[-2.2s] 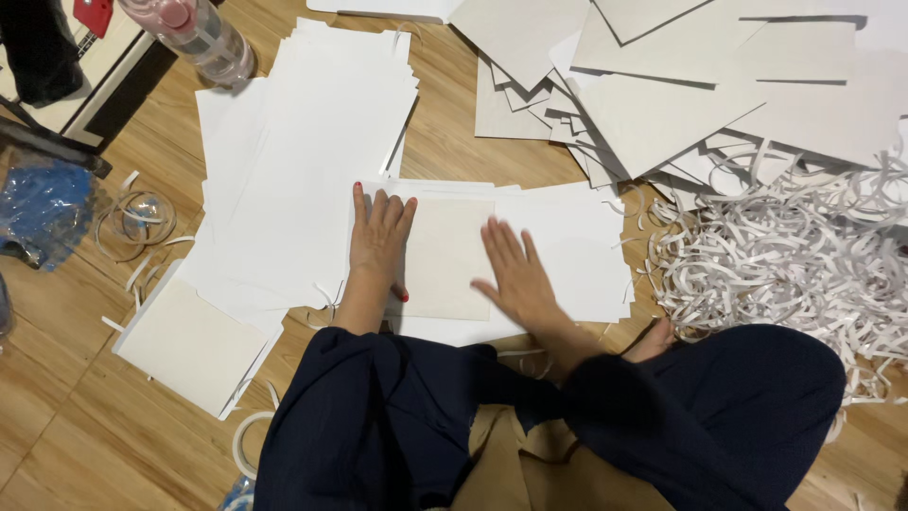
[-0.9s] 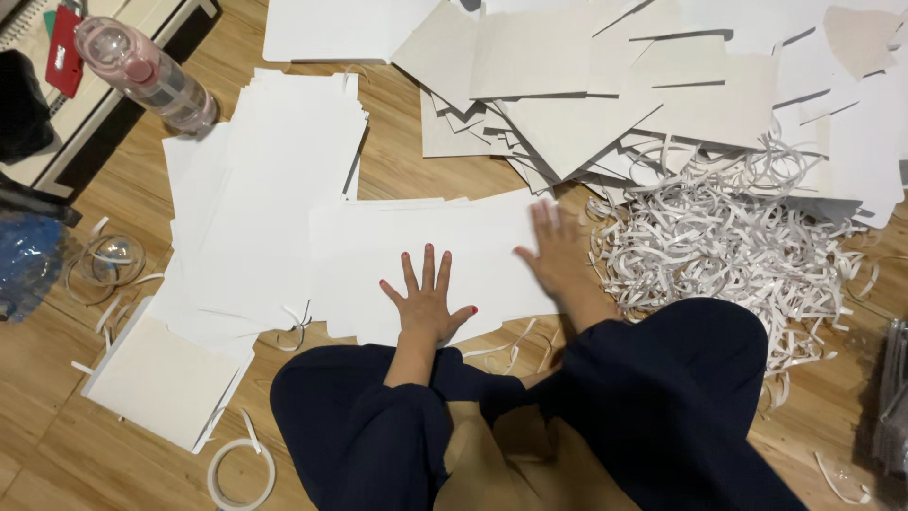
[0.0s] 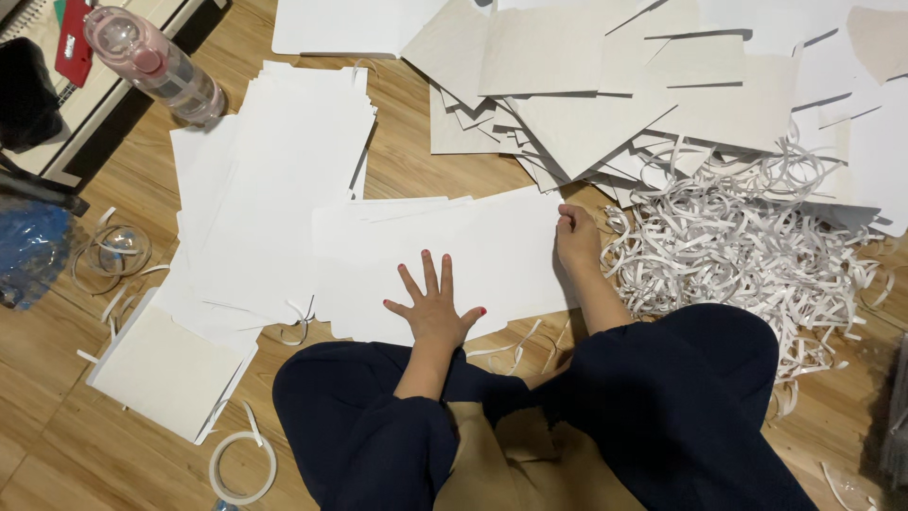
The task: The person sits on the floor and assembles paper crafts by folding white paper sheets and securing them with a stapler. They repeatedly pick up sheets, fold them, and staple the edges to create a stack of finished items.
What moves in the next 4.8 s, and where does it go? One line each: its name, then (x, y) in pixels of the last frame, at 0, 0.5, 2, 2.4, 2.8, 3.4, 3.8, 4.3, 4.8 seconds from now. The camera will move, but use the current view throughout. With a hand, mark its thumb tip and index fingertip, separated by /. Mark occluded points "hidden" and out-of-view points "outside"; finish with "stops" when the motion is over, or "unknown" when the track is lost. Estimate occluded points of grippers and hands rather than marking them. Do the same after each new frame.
white and cream paper sheet with floral print: (461, 264) (464, 265) (432, 272) (434, 271) (435, 269) (432, 272) (434, 267) (432, 269) (436, 275)
left hand: (482, 311)/(445, 259) (483, 311)/(445, 259) (426, 269)/(399, 269) (422, 268)/(398, 267) (419, 269)/(396, 262) (455, 299)/(452, 231) (460, 319)/(470, 244) (459, 318)/(466, 243) (467, 331)/(443, 266)
right hand: (565, 218)/(562, 210) (565, 217)/(562, 210) (446, 268)/(463, 230) (443, 271)/(463, 230) (474, 311)/(472, 257) (474, 321)/(479, 255) (481, 284)/(497, 281) (479, 238)/(492, 235) (479, 311)/(490, 314)

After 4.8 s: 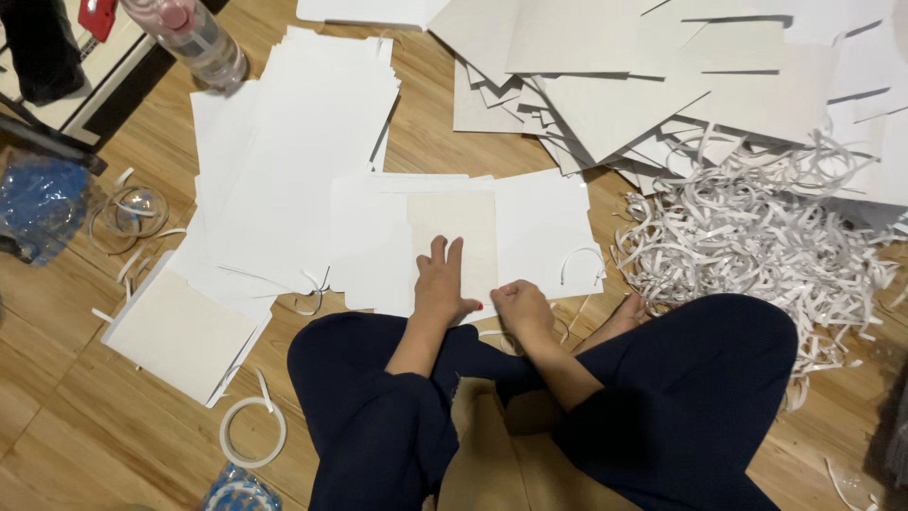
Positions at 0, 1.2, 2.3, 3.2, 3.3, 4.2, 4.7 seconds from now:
white and cream paper sheet with floral print: (450, 253) (460, 233) (500, 161) (472, 225) (472, 228) (479, 230) (500, 196)
left hand: (479, 310)/(457, 243) (466, 286)/(457, 279) (393, 192)/(341, 161) (473, 285)/(465, 283) (470, 285)/(462, 284) (443, 277)/(423, 275) (441, 185)/(454, 172)
right hand: (490, 291)/(501, 296) (497, 279)/(505, 274) (583, 152)/(584, 148) (492, 276)/(497, 274) (494, 277)/(500, 270) (557, 273)/(540, 271) (534, 186)/(540, 133)

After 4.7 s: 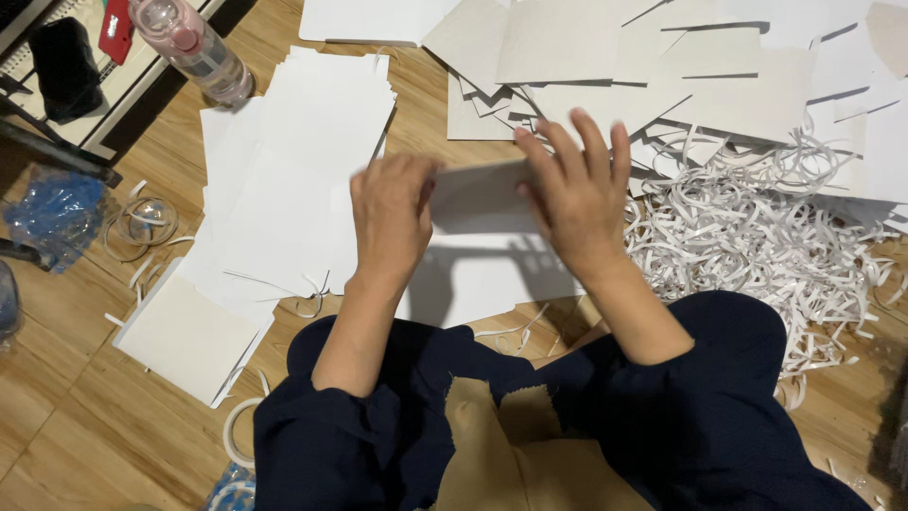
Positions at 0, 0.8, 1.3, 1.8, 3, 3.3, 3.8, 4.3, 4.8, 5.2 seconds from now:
white and cream paper sheet with floral print: (485, 192) (479, 238) (475, 234) (480, 229) (469, 230) (468, 238) (461, 236) stops
left hand: (429, 182)/(441, 170) (449, 238)/(447, 258) (436, 239)/(438, 261) (441, 236)/(459, 261) (472, 283)/(471, 187) (468, 288)/(464, 197) (455, 258)/(463, 190) (448, 243)/(461, 186) stops
right hand: (518, 183)/(520, 131) (526, 261)/(532, 238) (531, 249)/(528, 231) (546, 243)/(543, 230) (528, 227)/(547, 206) (501, 200)/(497, 194) (475, 188)/(478, 189) (473, 187)/(475, 187) (473, 183)/(479, 183) (466, 181)/(475, 185)

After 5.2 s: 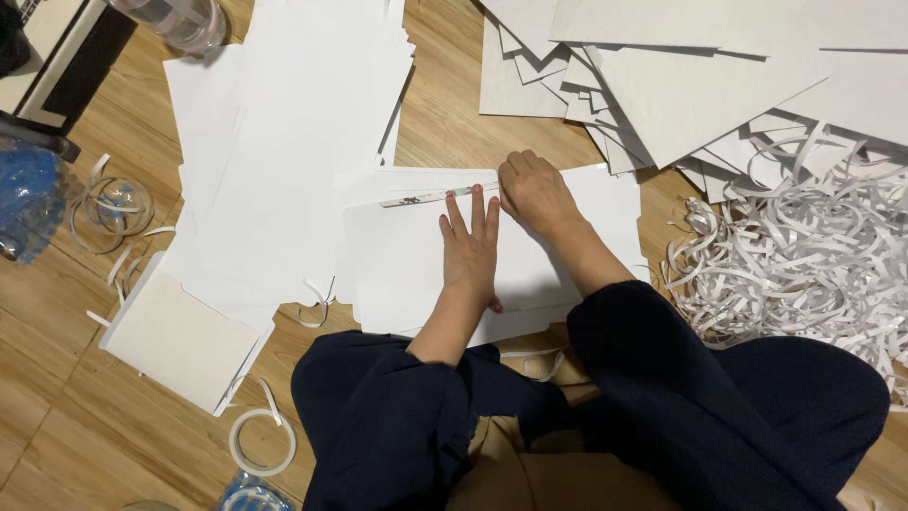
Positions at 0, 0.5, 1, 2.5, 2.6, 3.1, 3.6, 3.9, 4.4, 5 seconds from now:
white and cream paper sheet with floral print: (492, 255) (494, 251) (493, 248) (492, 248) (494, 246) (491, 245) (491, 244) (496, 246) (461, 253) (427, 260)
thin white tape backing strip: (539, 172) (582, 180) hidden hidden hidden hidden hidden hidden hidden hidden
thin white tape backing strip: hidden hidden (537, 307) (745, 282) (893, 298) hidden hidden hidden hidden hidden
left hand: (477, 266)/(497, 198) (475, 275)/(496, 197) (477, 304)/(496, 206) (495, 315)/(495, 204) (493, 312)/(496, 202) (489, 315)/(496, 206) (504, 319)/(497, 207) (502, 316)/(497, 207) (463, 271)/(471, 219) (411, 326)/(392, 215)
right hand: (499, 179)/(510, 183) (626, 161)/(625, 175) (562, 298)/(564, 291) (811, 262)/(813, 251) outside (682, 278)/(677, 277) (625, 242)/(624, 242) (624, 223)/(591, 239) (466, 240)/(487, 192) (428, 251)/(445, 192)

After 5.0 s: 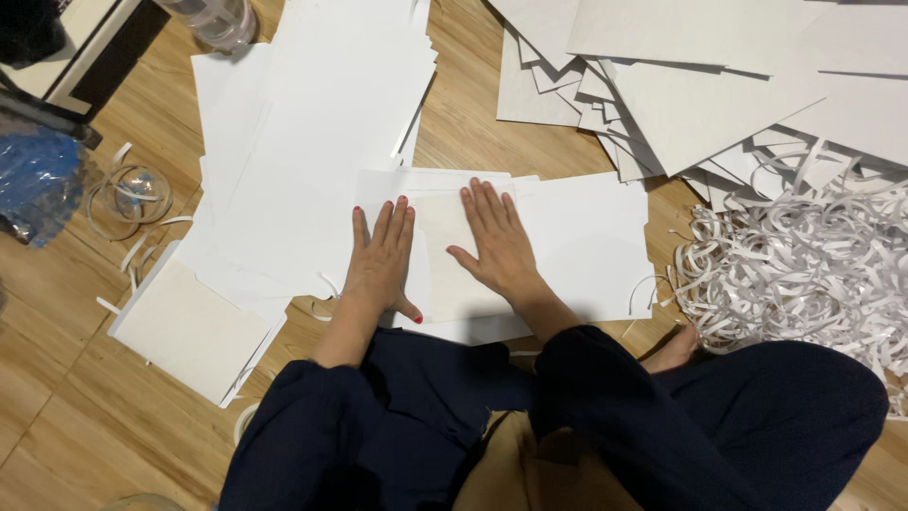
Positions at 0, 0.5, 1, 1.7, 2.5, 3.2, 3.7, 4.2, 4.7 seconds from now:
white and cream paper sheet with floral print: (440, 260) (452, 251) (454, 255) (466, 261) (470, 219) (644, 16) stops
white and cream paper sheet: hidden hidden hidden hidden hidden (523, 275) (534, 272) (511, 298) (496, 283)
left hand: (425, 322)/(411, 212) (409, 311)/(428, 210) (406, 303)/(430, 217) (422, 293)/(457, 240) (449, 313)/(425, 225) (533, 351)/(522, 283) (536, 350)/(525, 283) (485, 253)/(488, 266) (498, 269)/(474, 269)
right hand: (445, 248)/(463, 192) (455, 334)/(423, 305) (520, 302)/(531, 244) (483, 242)/(510, 194) (525, 244)/(535, 232) (635, 237)/(643, 227) (618, 225)/(618, 229) (514, 303)/(532, 264) (525, 263)/(531, 220)

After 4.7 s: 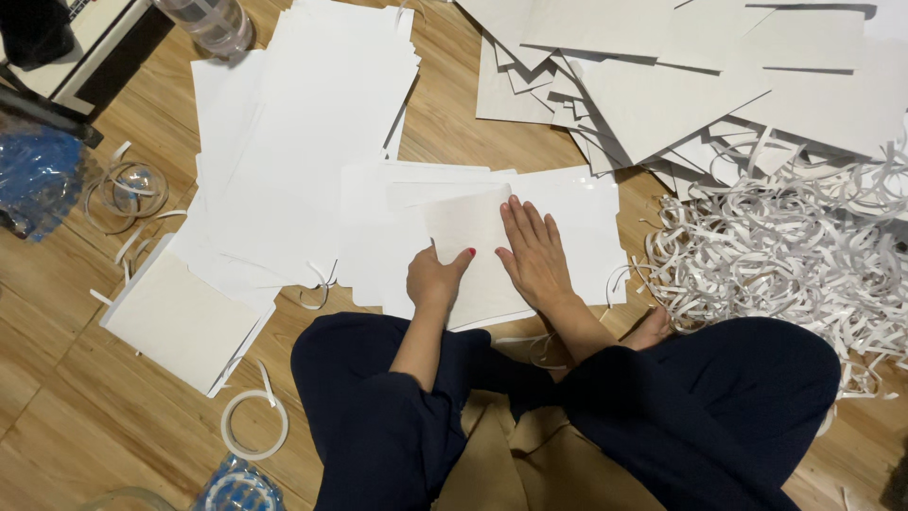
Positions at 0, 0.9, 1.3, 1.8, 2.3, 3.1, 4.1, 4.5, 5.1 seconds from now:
white and cream paper sheet: (471, 261) (473, 254) (473, 253) (470, 255) (473, 263) (483, 243) (526, 263) (548, 177) (501, 227)
left hand: (474, 252)/(453, 255) (471, 254)/(418, 197) (499, 303)/(516, 226) (500, 303)/(505, 222) (507, 315)/(487, 252) (495, 299)/(491, 294) (497, 252)/(503, 247) (502, 241)/(454, 199) (496, 287)/(489, 282)
right hand: (499, 245)/(504, 205) (513, 298)/(506, 237) (532, 292)/(547, 285) (515, 200)/(527, 197) (525, 304)/(540, 303) (517, 306)/(529, 293) (574, 241)/(583, 212) (563, 206)/(567, 219) (520, 283)/(523, 284)

